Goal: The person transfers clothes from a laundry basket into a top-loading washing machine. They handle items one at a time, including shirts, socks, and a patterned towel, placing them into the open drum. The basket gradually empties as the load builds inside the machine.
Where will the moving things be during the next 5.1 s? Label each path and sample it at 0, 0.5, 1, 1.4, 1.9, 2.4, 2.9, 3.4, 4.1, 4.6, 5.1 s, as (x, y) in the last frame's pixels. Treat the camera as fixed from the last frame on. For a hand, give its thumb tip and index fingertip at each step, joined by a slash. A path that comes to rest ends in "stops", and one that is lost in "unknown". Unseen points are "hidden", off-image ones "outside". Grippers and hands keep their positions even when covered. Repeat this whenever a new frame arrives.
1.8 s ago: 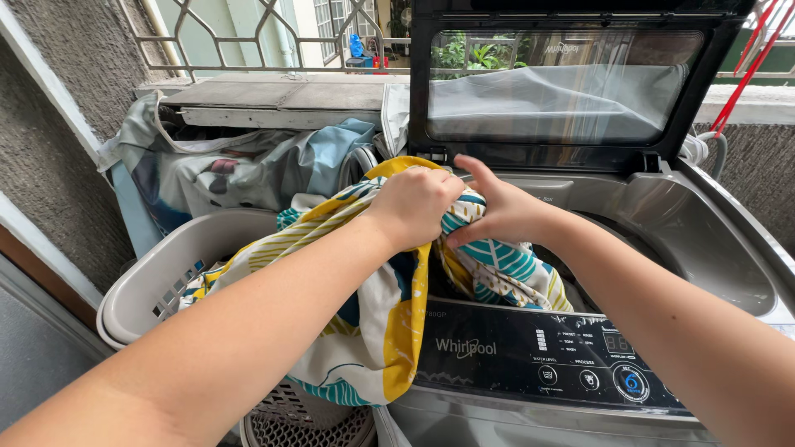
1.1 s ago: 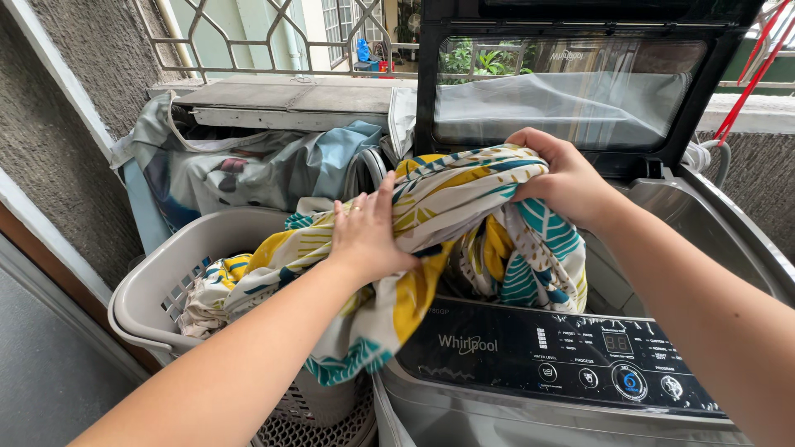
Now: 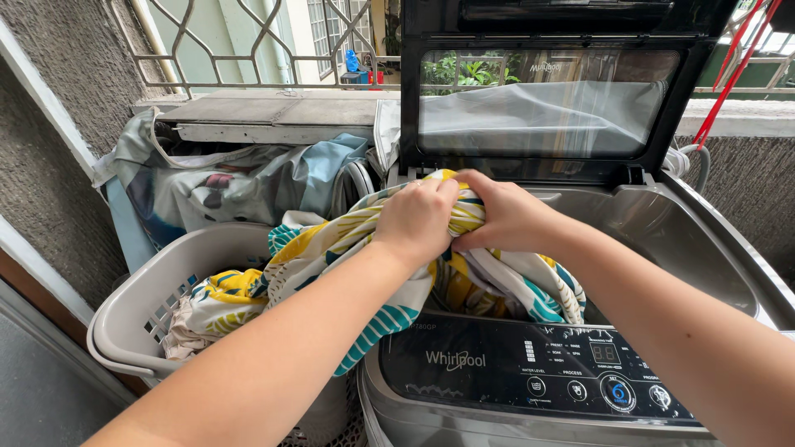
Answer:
yellow and teal leaf-patterned cloth: (435, 242) (447, 234) (443, 249) (443, 258) (445, 245) (452, 231) (428, 244) (436, 238) (449, 236) (451, 225) (501, 210)
left hand: (449, 219)/(450, 196) (453, 272)/(433, 165) (404, 263)/(400, 238) (427, 237)/(428, 218) (454, 250)/(444, 174) (407, 257)/(407, 201) (398, 223)/(406, 198) (446, 235)/(437, 162) (396, 253)/(396, 207) (449, 202)/(463, 161) (504, 228)/(500, 134)
right hand: (456, 250)/(453, 181) (509, 230)/(499, 194) (528, 243)/(523, 205) (480, 268)/(477, 175) (480, 220)/(471, 187) (520, 193)/(516, 168) (475, 260)/(477, 166) (464, 219)/(454, 182) (501, 219)/(496, 185) (464, 239)/(466, 136) (521, 208)/(517, 153)

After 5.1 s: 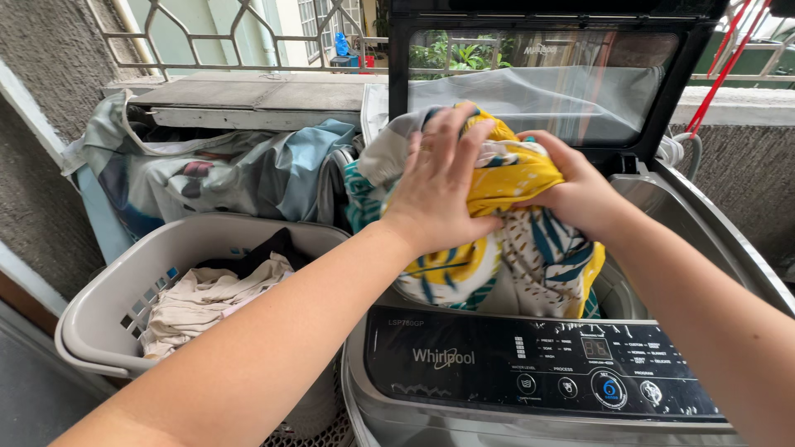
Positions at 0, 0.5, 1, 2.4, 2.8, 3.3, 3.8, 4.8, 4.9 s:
yellow and teal leaf-patterned cloth: (491, 211) (528, 226) (509, 244) (451, 248) stops
left hand: (494, 223)/(491, 122) (486, 220)/(507, 188) (484, 270)/(491, 239) (474, 255)/(460, 220) (405, 217)/(389, 169) (300, 243)/(273, 194) (260, 290)/(234, 249) (236, 321)/(241, 317) (238, 308)/(242, 307)
right hand: (512, 202)/(509, 143) (554, 220)/(553, 171) (542, 257)/(523, 206) (485, 228)/(484, 202) (403, 216)/(402, 174) (298, 245)/(295, 195) (261, 295)/(256, 232) (271, 306)/(262, 264) (272, 304)/(264, 267)

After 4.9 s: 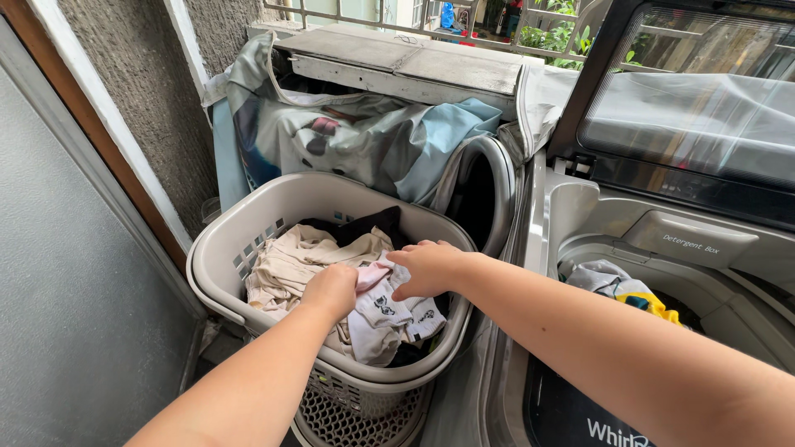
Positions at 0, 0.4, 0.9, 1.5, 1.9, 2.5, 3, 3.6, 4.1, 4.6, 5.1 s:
pink sock: (369, 276) (389, 256) (426, 217) (548, 189) (669, 210) (753, 264) (719, 290) (684, 316) stops
white sock with black print: (378, 319) (378, 319) (378, 319) (378, 319) (378, 319) (378, 319) (378, 319) (378, 319) (378, 319) (383, 307) (384, 304)
left hand: (348, 287)/(350, 286) (386, 244)/(386, 244) (437, 235)/(430, 188) (506, 216)/(514, 204) (641, 219)/(656, 213) (727, 295)/(751, 281) (666, 328)/(678, 283) (523, 253)/(520, 217) (416, 296)/(414, 271) (384, 344)/(382, 327) (375, 330)/(374, 322)
right hand: (397, 301)/(388, 254) (393, 291)/(388, 240) (442, 217)/(428, 202) (609, 185)/(600, 174) (739, 220)/(731, 205) outside (691, 354)/(693, 285) (563, 299)/(562, 228) (462, 307)/(450, 245) (435, 318)/(423, 259) (437, 311)/(430, 258)

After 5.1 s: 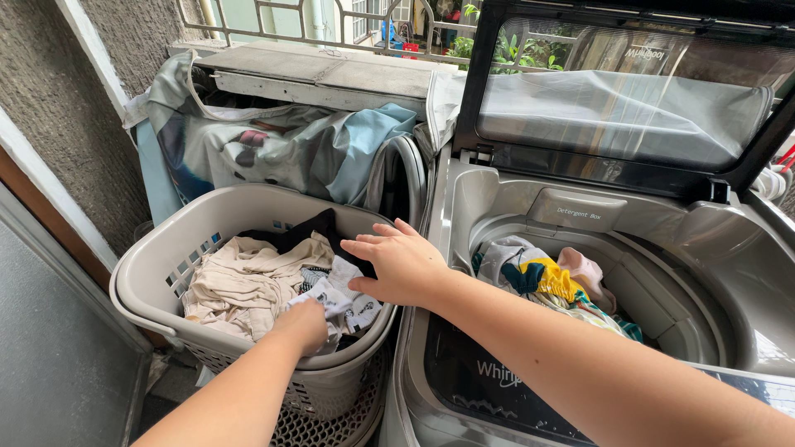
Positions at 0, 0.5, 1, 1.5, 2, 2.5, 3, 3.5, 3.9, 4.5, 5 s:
white sock with black print: (323, 299) (333, 293) (369, 238) (463, 213) (573, 236) (626, 245) (575, 270) stops
white sock with black print: (356, 298) (356, 298) (356, 298) (356, 298) (356, 298) (356, 298) (356, 298) (356, 298) (356, 298) (356, 298) (333, 291)
left hand: (316, 325)/(316, 318) (342, 266)/(337, 259) (352, 251)/(355, 232) (408, 227)/(406, 217) (505, 229)/(509, 224) (556, 265)/(570, 243) (532, 307)/(550, 262) (507, 288)/(516, 251) (441, 250)/(441, 213) (358, 309)/(348, 278) (349, 330)/(344, 300)
right hand: (354, 290)/(346, 244) (364, 291)/(351, 236) (396, 223)/(397, 213) (518, 195)/(514, 189) (624, 229)/(618, 222) (670, 270)/(675, 253) (615, 330)/(611, 299) (548, 279)/(543, 254) (455, 267)/(449, 223) (376, 290)/(363, 253) (367, 290)/(352, 259)

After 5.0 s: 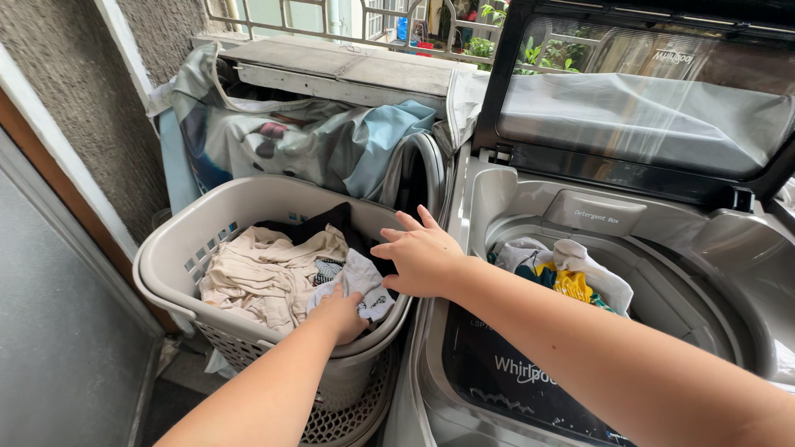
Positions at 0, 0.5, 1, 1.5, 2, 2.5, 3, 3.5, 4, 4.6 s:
white sock with black print: (356, 286) (353, 286) (353, 286) (366, 288) (372, 238) (394, 216) (519, 155) (609, 208) (581, 272) (564, 265)
left hand: (365, 325)/(361, 295) (367, 338)/(353, 324) (363, 340)/(356, 325) (352, 254)/(353, 253) (358, 195)/(360, 194) (363, 168)/(364, 169) (490, 188)/(500, 157) (595, 285)/(607, 249) (569, 320)/(563, 274) (572, 307)/(557, 238)
right hand: (388, 287)/(374, 255) (383, 276)/(374, 247) (383, 274)/(375, 247) (389, 271)/(382, 236) (378, 277)/(396, 204) (407, 199)/(406, 200) (520, 139)/(511, 127) (601, 222)/(601, 208) (585, 316)/(577, 282) (546, 282)/(546, 232)

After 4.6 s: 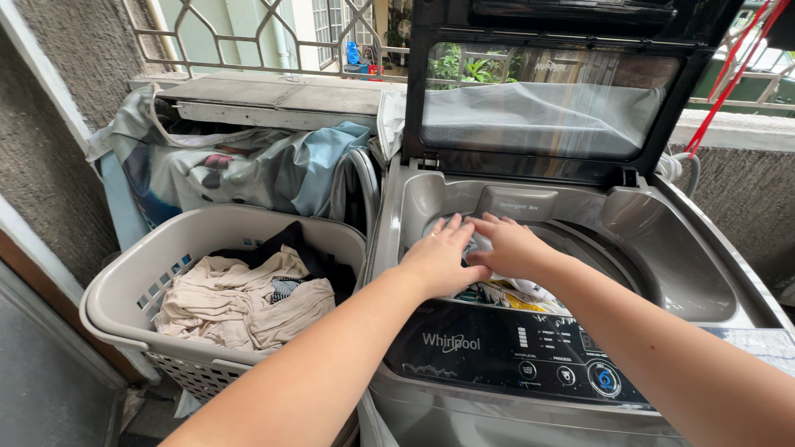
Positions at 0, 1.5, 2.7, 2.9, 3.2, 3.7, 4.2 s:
beige garment: (240, 303) (240, 303) (238, 299) (243, 297) (238, 293) (229, 265) (318, 215)
left hand: (486, 277)/(470, 221) (302, 295)/(281, 248) (276, 322)/(276, 298) (269, 318)/(269, 303) (269, 278)/(274, 279) (286, 213)/(282, 196) (321, 239)/(296, 194)
right hand: (470, 261)/(467, 219) (297, 279)/(288, 228) (307, 292)/(304, 268) (307, 292)/(307, 269) (305, 296)/(299, 262) (291, 230)/(287, 225) (370, 167)/(363, 158)

